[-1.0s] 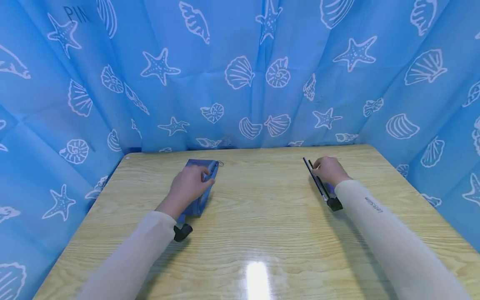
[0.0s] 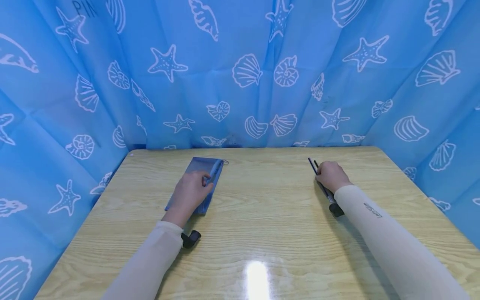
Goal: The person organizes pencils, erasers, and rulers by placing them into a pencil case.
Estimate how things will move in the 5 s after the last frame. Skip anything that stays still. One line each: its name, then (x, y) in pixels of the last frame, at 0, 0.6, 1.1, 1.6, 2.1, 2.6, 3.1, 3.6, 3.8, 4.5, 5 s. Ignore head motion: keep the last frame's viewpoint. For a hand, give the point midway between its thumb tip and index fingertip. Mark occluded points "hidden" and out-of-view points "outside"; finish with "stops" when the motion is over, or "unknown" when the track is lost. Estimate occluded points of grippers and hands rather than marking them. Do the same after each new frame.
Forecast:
blue pencil: (319, 178) (318, 178) (317, 177) (315, 177) (310, 177) (307, 177) (302, 179) (301, 181) (300, 181) (298, 181) (296, 182)
right hand: (321, 177) (321, 179) (319, 177) (317, 174) (313, 173) (311, 173) (307, 175) (306, 176) (304, 176) (302, 177) (300, 178)

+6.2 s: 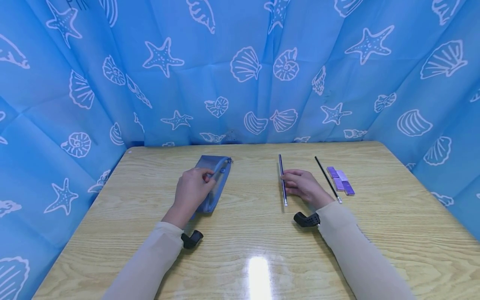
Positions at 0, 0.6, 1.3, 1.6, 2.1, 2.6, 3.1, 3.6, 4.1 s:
blue mesh pencil case: (209, 182) (210, 183) (213, 184) (216, 184) (218, 184) (220, 185) (225, 185) (227, 185) (230, 185)
blue pencil: (283, 179) (277, 181) (270, 183) (267, 184) (266, 185) (261, 185) (258, 186) (256, 188) (253, 189)
left hand: (218, 177) (219, 176) (221, 177) (224, 177) (226, 176) (227, 178) (231, 178) (233, 178) (236, 178)
right hand: (287, 175) (281, 177) (275, 179) (272, 179) (270, 180) (265, 181) (263, 182) (260, 184) (257, 185)

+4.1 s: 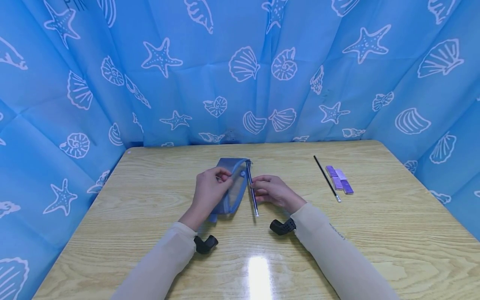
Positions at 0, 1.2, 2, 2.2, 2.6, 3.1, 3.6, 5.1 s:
blue pencil: (252, 188) (245, 190) (240, 193) (240, 193) hidden hidden hidden hidden
right hand: (256, 184) (251, 183) (247, 183) (248, 183) (251, 181) (282, 168) (324, 172) (328, 178)

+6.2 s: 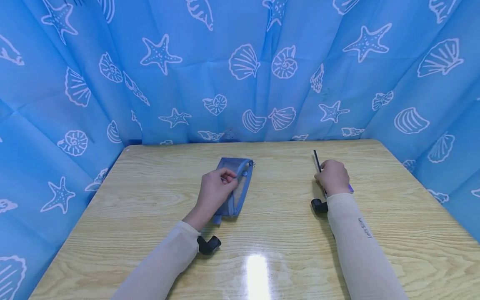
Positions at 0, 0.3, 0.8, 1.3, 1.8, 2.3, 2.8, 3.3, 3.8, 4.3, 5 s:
black pencil: (321, 173) (318, 172) (311, 169) (302, 166) (295, 168) (287, 171) (279, 174) (271, 177) (266, 180) (262, 182) (259, 186)
right hand: (323, 172) (320, 169) (315, 165) (308, 163) (300, 167) (291, 171) (285, 173) (277, 176) (271, 178) (268, 180) (264, 185)

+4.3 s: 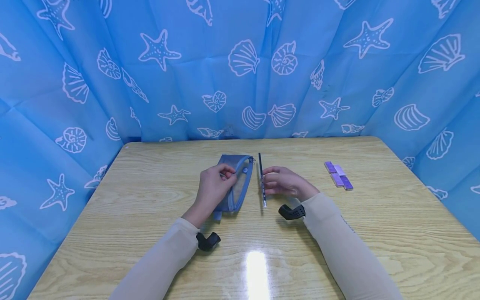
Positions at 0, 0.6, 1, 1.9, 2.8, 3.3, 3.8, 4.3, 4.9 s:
black pencil: (262, 179) (259, 183) (256, 184) (246, 186) hidden hidden hidden hidden hidden
right hand: (267, 178) (264, 182) (261, 183) (252, 182) (253, 179) (281, 164) (323, 155) (334, 168) (333, 171)

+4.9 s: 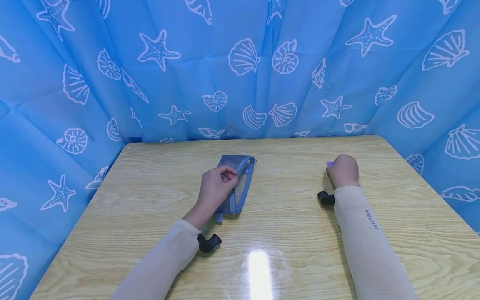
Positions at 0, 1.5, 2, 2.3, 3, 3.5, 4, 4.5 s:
small purple eraser: (330, 165) (325, 165) (326, 162) (325, 161) (312, 159) (306, 155) (298, 153) (288, 154)
right hand: (335, 170) (331, 167) (330, 163) (329, 163) (316, 160) (310, 155) (304, 155) (295, 155)

